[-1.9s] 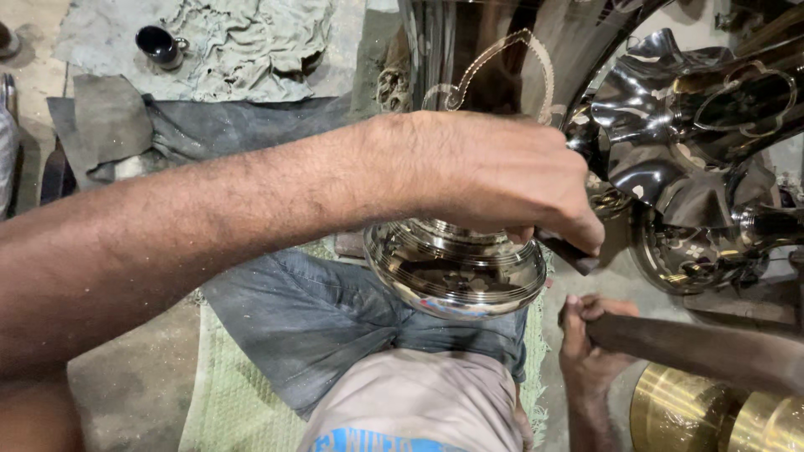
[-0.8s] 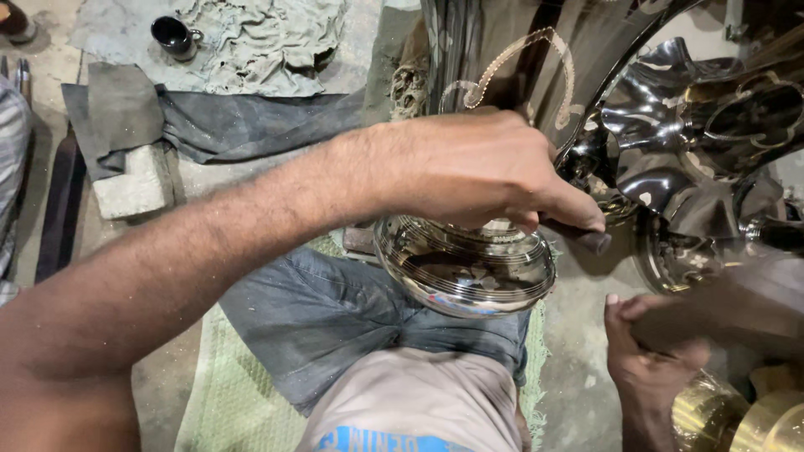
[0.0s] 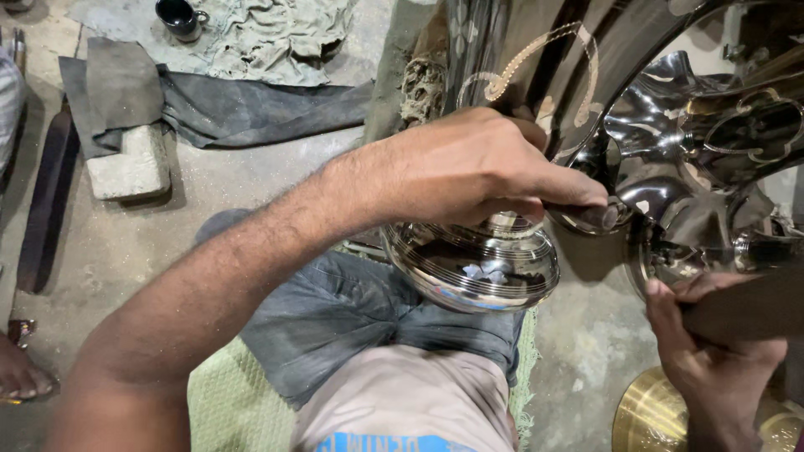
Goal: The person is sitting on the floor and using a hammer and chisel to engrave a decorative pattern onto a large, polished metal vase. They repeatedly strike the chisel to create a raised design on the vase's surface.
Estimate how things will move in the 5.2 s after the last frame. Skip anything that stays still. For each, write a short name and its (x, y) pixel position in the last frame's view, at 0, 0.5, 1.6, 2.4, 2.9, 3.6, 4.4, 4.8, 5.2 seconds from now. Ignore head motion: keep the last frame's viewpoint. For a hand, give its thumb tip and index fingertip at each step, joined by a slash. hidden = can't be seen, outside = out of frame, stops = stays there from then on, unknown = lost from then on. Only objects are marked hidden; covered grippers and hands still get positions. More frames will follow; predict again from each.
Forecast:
flat wooden mallet stick: (754, 308) (670, 243) (739, 264) (644, 185) (560, 231) (601, 229) (594, 221) (674, 193) (568, 270)
metal chisel with red band: (578, 212) (559, 203) (566, 139) (489, 208) (478, 223) (465, 241) (467, 242) (643, 164) (598, 202)
left hand: (539, 219)/(606, 197) (534, 220)/(591, 186) (564, 150)/(616, 95) (514, 204)/(515, 178) (490, 219)/(482, 201) (501, 220)/(508, 201) (496, 209)/(502, 191) (657, 184)/(720, 143) (582, 195)/(606, 202)
right hand: (659, 295)/(686, 289) (659, 301)/(685, 278) (650, 308)/(659, 292) (728, 260)/(745, 219) (715, 250)/(722, 201) (722, 276)/(724, 203) (721, 279)/(729, 206) (609, 273)/(608, 252) (544, 312)/(526, 300)

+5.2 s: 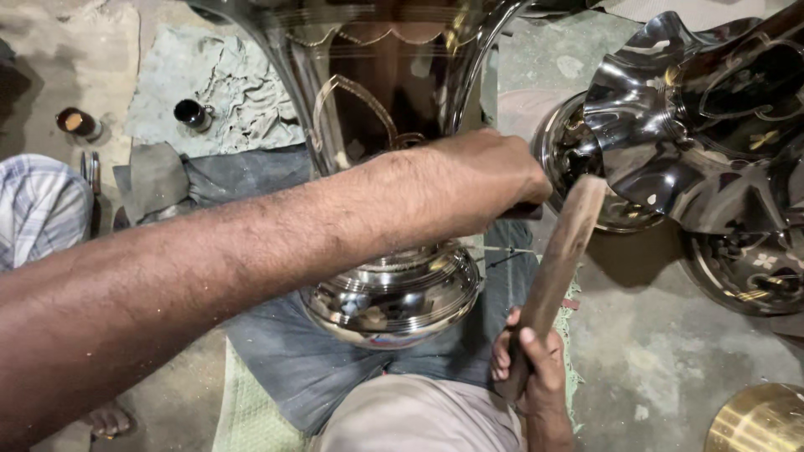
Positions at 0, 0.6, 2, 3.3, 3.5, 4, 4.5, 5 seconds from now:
flat wooden mallet stick: (553, 282) (552, 285) (540, 273) (606, 257) (554, 256) (598, 258) (581, 257) (663, 225)
metal chisel with red band: (521, 211) (521, 224) (518, 219) (511, 219) (513, 219) (512, 221) (509, 219) (496, 214)
left hand: (498, 206)/(532, 209) (503, 218)/(518, 218) (461, 216)/(506, 211) (455, 219)/(517, 207) (455, 218)/(509, 210) (455, 220)/(507, 210) (446, 226)/(503, 209) (455, 219)/(513, 199)
right hand: (528, 332)/(512, 320) (493, 335)/(500, 321) (506, 334)/(510, 327) (531, 310)/(541, 287) (516, 308)/(524, 301) (520, 303)/(529, 300) (540, 292)/(553, 292) (563, 279)/(575, 268)

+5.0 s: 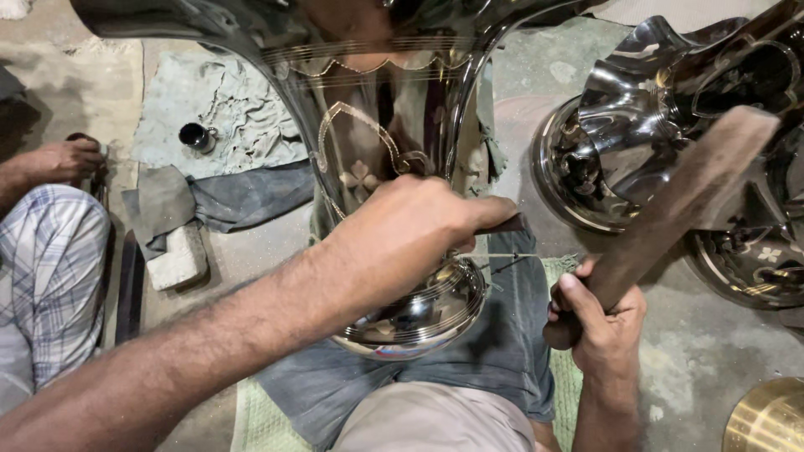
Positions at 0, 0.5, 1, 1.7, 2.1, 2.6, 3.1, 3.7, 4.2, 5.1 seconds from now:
flat wooden mallet stick: (660, 226) (584, 251) (603, 256) (602, 280) (578, 263) (622, 185) (367, 259) (293, 275) (333, 261) (348, 228)
metal chisel with red band: (496, 225) (510, 228) (506, 233) (423, 191) (270, 225) (311, 249) hidden hidden (325, 290) (319, 280)
left hand: (457, 231)/(511, 209) (459, 236)/(507, 218) (460, 235)/(509, 220) (418, 208)/(460, 172) (303, 231)/(280, 208) (338, 251)/(318, 231) (330, 281)/(325, 258) (365, 267)/(367, 263) (340, 264)/(341, 240) (347, 261)/(345, 250)
right hand: (565, 283)/(576, 272) (534, 304)/(540, 294) (540, 291)/(551, 288) (531, 308)/(544, 306) (543, 328)/(552, 308) (701, 246)/(713, 233) (438, 224)/(513, 218) (434, 292)/(342, 232) (447, 281)/(370, 207) (459, 278)/(409, 190)

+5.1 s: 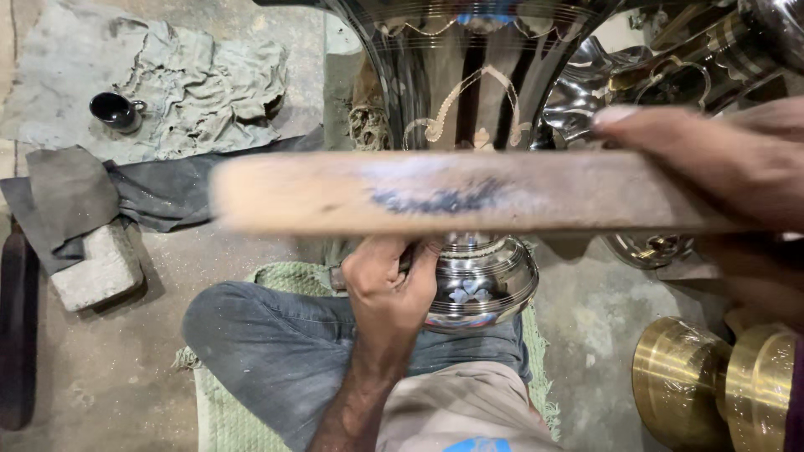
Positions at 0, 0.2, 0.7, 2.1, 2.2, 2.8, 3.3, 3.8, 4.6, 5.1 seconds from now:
flat wooden mallet stick: (484, 192) (540, 168) (473, 222) (602, 320) (673, 353) (716, 362) (730, 313) (703, 293) (656, 272) (650, 250)
metal chisel with red band: (407, 255) (417, 225) hidden (514, 268) (515, 268) (492, 244) (511, 242) (506, 243) (490, 230) (468, 224)
left hand: (440, 233)/(436, 222) (448, 230)/(437, 209) (431, 241)/(431, 224) (497, 224)/(531, 250) (501, 224)/(530, 248) (456, 212)/(513, 232) (477, 215)/(535, 227) (470, 215)/(526, 230) (457, 214)/(505, 219) (436, 211)/(482, 209)
right hand: (624, 226)/(585, 148) (638, 216)/(596, 143) (636, 244)/(591, 160) (598, 317)/(602, 332) (602, 314)/(607, 322) (625, 301)/(646, 301) (651, 298)/(661, 310) (645, 299)/(665, 306) (654, 292)/(663, 288) (658, 286)/(671, 275)

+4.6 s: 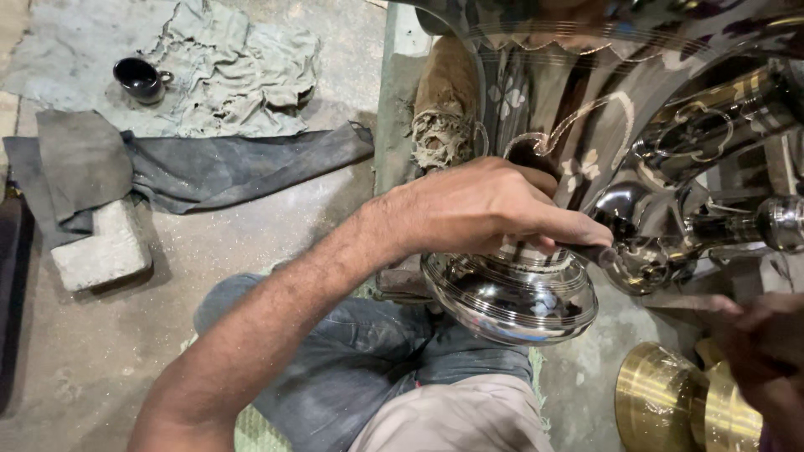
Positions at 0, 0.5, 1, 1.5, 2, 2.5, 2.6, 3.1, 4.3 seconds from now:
flat wooden mallet stick: (697, 301) (690, 280) (694, 272) (699, 265) (605, 268) hidden hidden hidden hidden
metal chisel with red band: (584, 250) (563, 242) (563, 238) (553, 232) (323, 167) (323, 185) (336, 176) (379, 116) hidden
large polished engraved metal vase: (555, 132) (555, 132) (555, 132) (555, 132) (555, 132) (555, 132) (555, 132) (555, 132) (584, 127)
left hand: (540, 231)/(611, 242) (516, 226)/(595, 230) (514, 227)/(581, 220) (501, 229)/(565, 220) (334, 184)/(319, 170) (338, 191)/(320, 184) (351, 180)/(333, 174) (401, 127)/(377, 116) outside
right hand: (694, 320)/(704, 316) (696, 314)/(710, 305) (697, 307)/(714, 294) (698, 300)/(714, 281) (582, 299)/(588, 286) (622, 288)/(604, 289) (683, 316)/(663, 322) outside/(792, 383) outside

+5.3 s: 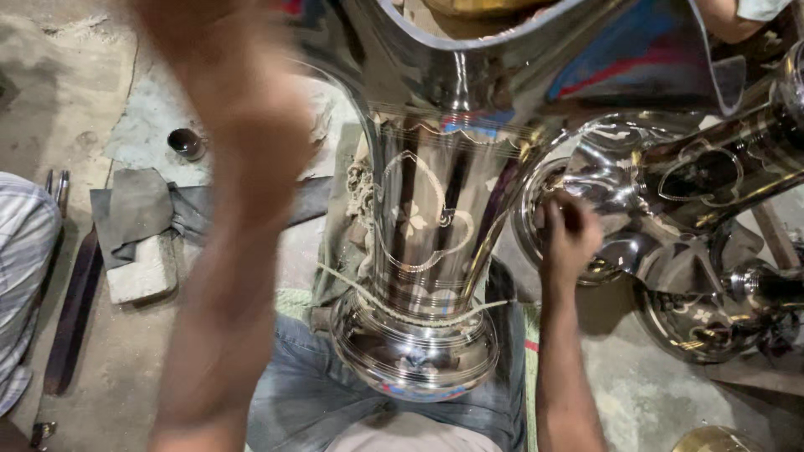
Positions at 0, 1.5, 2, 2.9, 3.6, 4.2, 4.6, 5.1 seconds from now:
flat wooden mallet stick: hidden (564, 349) (549, 337) (541, 332) (570, 335) (559, 315) (556, 313) (652, 321)
right hand: (553, 192)/(556, 181) (526, 403)/(519, 387) (490, 393)/(495, 379) (506, 383)/(515, 383) (533, 380)/(545, 371) (531, 378)/(541, 369) (527, 388)/(534, 371) (552, 366)/(568, 356)

